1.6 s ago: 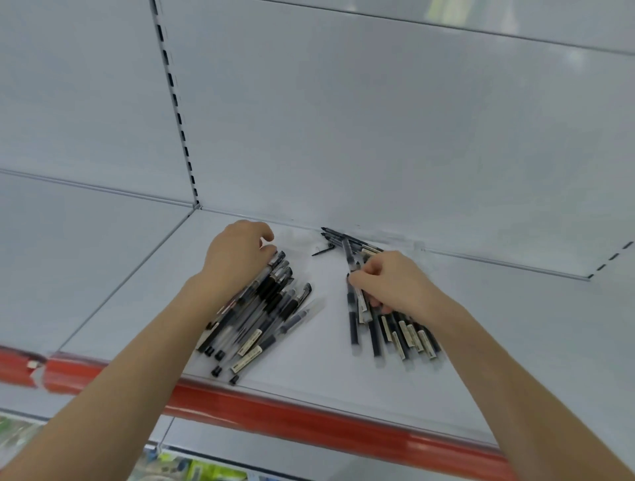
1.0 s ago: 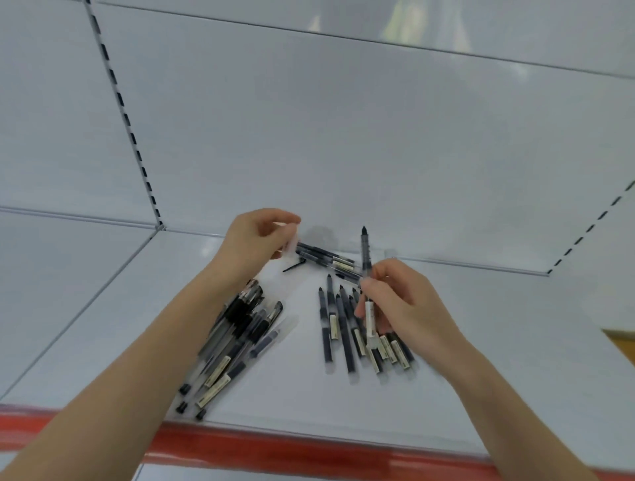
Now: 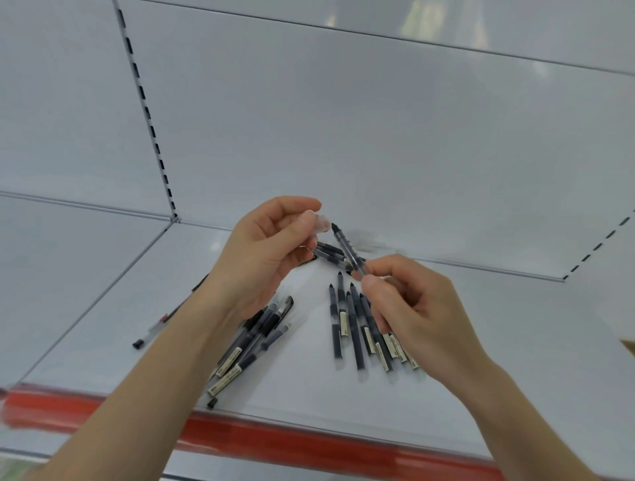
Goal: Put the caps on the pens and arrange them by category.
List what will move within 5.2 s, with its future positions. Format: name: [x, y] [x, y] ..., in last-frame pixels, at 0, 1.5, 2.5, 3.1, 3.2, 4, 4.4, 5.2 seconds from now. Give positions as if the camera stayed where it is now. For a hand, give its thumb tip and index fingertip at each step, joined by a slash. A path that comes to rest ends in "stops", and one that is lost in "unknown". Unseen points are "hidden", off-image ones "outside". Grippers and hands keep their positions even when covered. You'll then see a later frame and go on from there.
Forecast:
black gel pen: [361, 273] [345, 280] [318, 366] stops
black gel pen: hidden hidden [350, 299] [380, 300] [380, 293] [397, 269] [393, 270] [408, 284]
clear pen cap: [320, 224] [328, 231] [323, 320] stops
clear pen cap: hidden hidden hidden hidden [307, 241] [329, 213] [323, 226] [329, 220]
left hand: [317, 216]/[325, 207] [330, 224]/[338, 207] [306, 281]/[295, 265] [293, 241]/[292, 244] [305, 234]/[312, 234] [321, 211]/[342, 203] [324, 216]/[343, 202] [323, 209]/[337, 210]
right hand: [364, 281]/[353, 286] [337, 279]/[335, 302] [345, 288]/[358, 302] [373, 288]/[373, 292] [374, 281]/[372, 285] [368, 245]/[370, 262] [373, 243]/[368, 260] [384, 256]/[372, 270]

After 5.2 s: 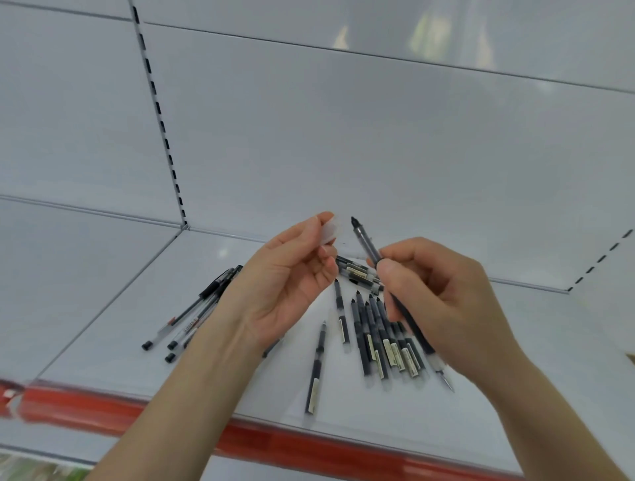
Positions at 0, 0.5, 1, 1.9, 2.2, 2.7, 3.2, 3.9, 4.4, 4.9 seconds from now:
black gel pen: [395, 290] [395, 304] [405, 307] [379, 332] [364, 317] [284, 369] [298, 370] stops
black gel pen: [340, 311] [340, 311] [340, 311] [340, 311] [340, 311] [340, 310] [372, 299] [389, 283] [387, 288] [379, 290]
clear pen cap: [328, 230] [336, 225] [324, 221] [334, 247] [332, 239] [319, 291] [310, 326] stops
left hand: [324, 219]/[337, 220] [322, 219]/[328, 212] [325, 231]/[338, 193] [327, 236]/[324, 230] [338, 243]/[328, 223] [315, 309]/[306, 287] [276, 243]/[274, 236] [321, 227]/[333, 215] [311, 226]/[324, 217] [303, 220]/[307, 225]
right hand: [380, 264]/[368, 277] [377, 288]/[367, 293] [390, 288]/[377, 295] [357, 290]/[352, 312] [344, 274]/[338, 297] [338, 305]/[362, 316] [369, 293]/[371, 303] [383, 277]/[382, 286] [381, 282]/[381, 291] [371, 288]/[379, 304]

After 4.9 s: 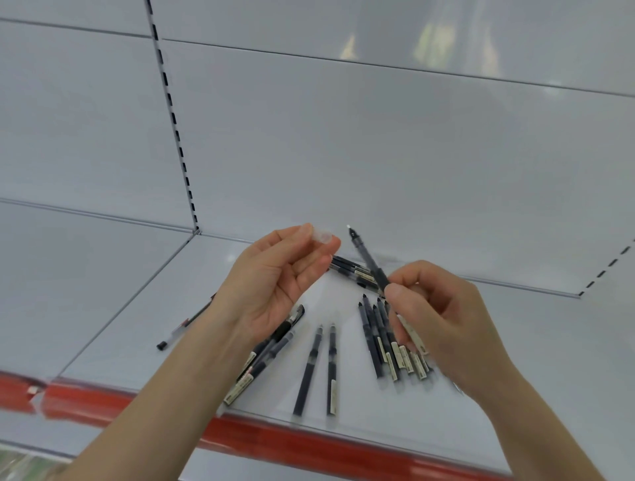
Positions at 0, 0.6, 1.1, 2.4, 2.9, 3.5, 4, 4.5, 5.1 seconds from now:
black gel pen: [387, 291] [368, 307] [326, 328] [312, 373] stops
black gel pen: hidden hidden hidden [454, 332] [474, 296] [424, 292] [398, 312] [276, 356] [288, 368]
clear pen cap: [321, 237] [328, 243] [317, 272] hidden [322, 330] stops
clear pen cap: hidden hidden hidden hidden [426, 230] [385, 216] [367, 259] [293, 294] [305, 326]
left hand: [313, 224]/[317, 229] [322, 230]/[322, 226] [320, 258]/[321, 254] [394, 263]/[390, 264] [421, 227]/[427, 210] [379, 211]/[384, 192] [369, 255]/[370, 237] [304, 292]/[293, 277] [306, 299]/[298, 288]
right hand: [380, 289]/[388, 304] [359, 296]/[366, 317] [381, 281]/[385, 297] [449, 320]/[451, 335] [465, 282]/[457, 293] [410, 281]/[404, 299] [382, 299]/[382, 321] [355, 282]/[356, 287] [365, 263]/[364, 266]

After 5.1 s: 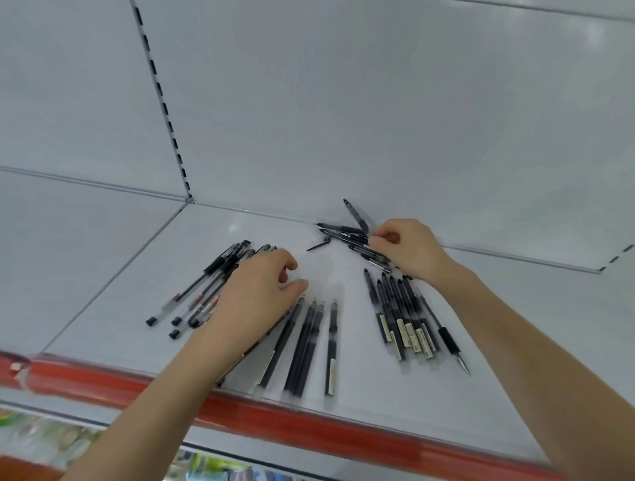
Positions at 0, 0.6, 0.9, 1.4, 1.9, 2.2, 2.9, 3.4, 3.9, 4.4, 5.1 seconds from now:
black gel pen: [365, 228] [485, 271] [492, 286] [492, 291] [495, 285] [528, 269] [455, 264] [455, 264] [434, 269] [379, 296] [279, 322]
clear pen cap: hidden hidden hidden hidden hidden [453, 217] [386, 194] [388, 200] [378, 194] [337, 243] [280, 271]
left hand: [305, 274]/[297, 261] [381, 254]/[381, 256] [421, 247]/[419, 240] [440, 257]/[445, 249] [443, 259]/[443, 252] [459, 220]/[473, 206] [386, 180]/[382, 176] [397, 202]/[396, 183] [383, 201]/[386, 180] [350, 240]/[350, 230] [297, 232]/[293, 222]
right hand: [370, 235]/[369, 239] [475, 273]/[470, 278] [480, 292]/[479, 298] [482, 296]/[476, 303] [484, 293]/[477, 298] [509, 277]/[500, 277] [448, 284]/[441, 295] [453, 280]/[437, 281] [438, 289]/[421, 308] [377, 294]/[375, 318] [369, 284]/[386, 297]

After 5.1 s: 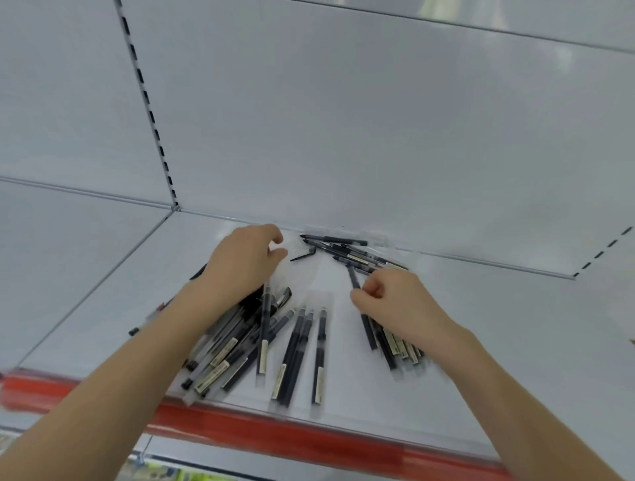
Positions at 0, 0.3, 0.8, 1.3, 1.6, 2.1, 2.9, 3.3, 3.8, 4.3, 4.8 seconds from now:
black gel pen: [362, 307] [390, 309] [403, 295] [383, 281] [396, 288] [333, 313] [279, 355] stops
black gel pen: hidden hidden hidden hidden hidden hidden [420, 310] [456, 322] [457, 307] [430, 285] [432, 299]
clear pen cap: hidden hidden [307, 217] [341, 201] [366, 217] [322, 246] [306, 310] stops
clear pen cap: hidden hidden hidden hidden hidden hidden hidden hidden hidden [392, 189] [381, 202]
left hand: [285, 240]/[280, 230] [297, 239]/[307, 233] [308, 207]/[312, 201] [330, 184]/[339, 177] [359, 206]/[362, 195] [322, 235]/[326, 228] [334, 252]/[333, 249] [382, 245]/[385, 242] [389, 225]/[390, 229] [383, 175]/[401, 159] [381, 192]/[401, 175]
right hand: [355, 291]/[372, 304] [381, 288]/[387, 303] [389, 272]/[392, 291] [366, 263]/[368, 288] [375, 264]/[374, 290] [389, 267]/[389, 289] [409, 292]/[415, 307] [447, 305]/[452, 321] [447, 294]/[448, 309] [413, 268]/[413, 291] [405, 268]/[410, 300]

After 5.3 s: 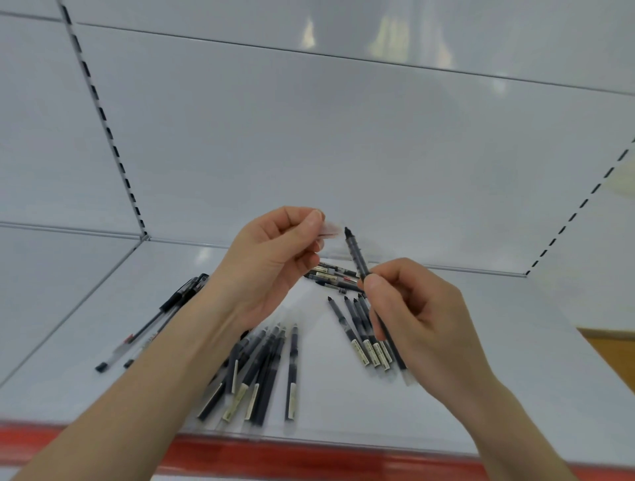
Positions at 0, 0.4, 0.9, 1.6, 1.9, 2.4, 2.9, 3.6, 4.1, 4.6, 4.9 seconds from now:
black gel pen: [377, 303] [366, 317] [360, 329] [319, 384] stops
black gel pen: hidden hidden hidden [385, 317] [430, 331] [441, 333] [428, 321] [368, 303] [368, 306] [353, 326] [345, 368]
clear pen cap: [328, 231] [326, 231] [328, 274] [310, 336] stops
clear pen cap: hidden hidden hidden hidden hidden hidden [369, 247] [322, 242] [323, 247] [327, 281] [325, 316]
left hand: [322, 221]/[326, 222] [327, 221]/[326, 217] [324, 250]/[319, 257] [328, 276]/[323, 281] [381, 270]/[376, 264] [376, 268]/[377, 279] [377, 232]/[374, 237] [314, 251]/[332, 230] [315, 236]/[333, 230] [331, 275]/[340, 260] [334, 297]/[334, 296]
right hand: [363, 279]/[363, 305] [351, 291]/[351, 317] [345, 295]/[350, 322] [378, 305]/[386, 319] [425, 320]/[430, 335] [438, 324]/[443, 338] [426, 314]/[427, 327] [366, 308]/[359, 311] [359, 297]/[361, 325] [352, 326]/[351, 347] [372, 317]/[376, 336]

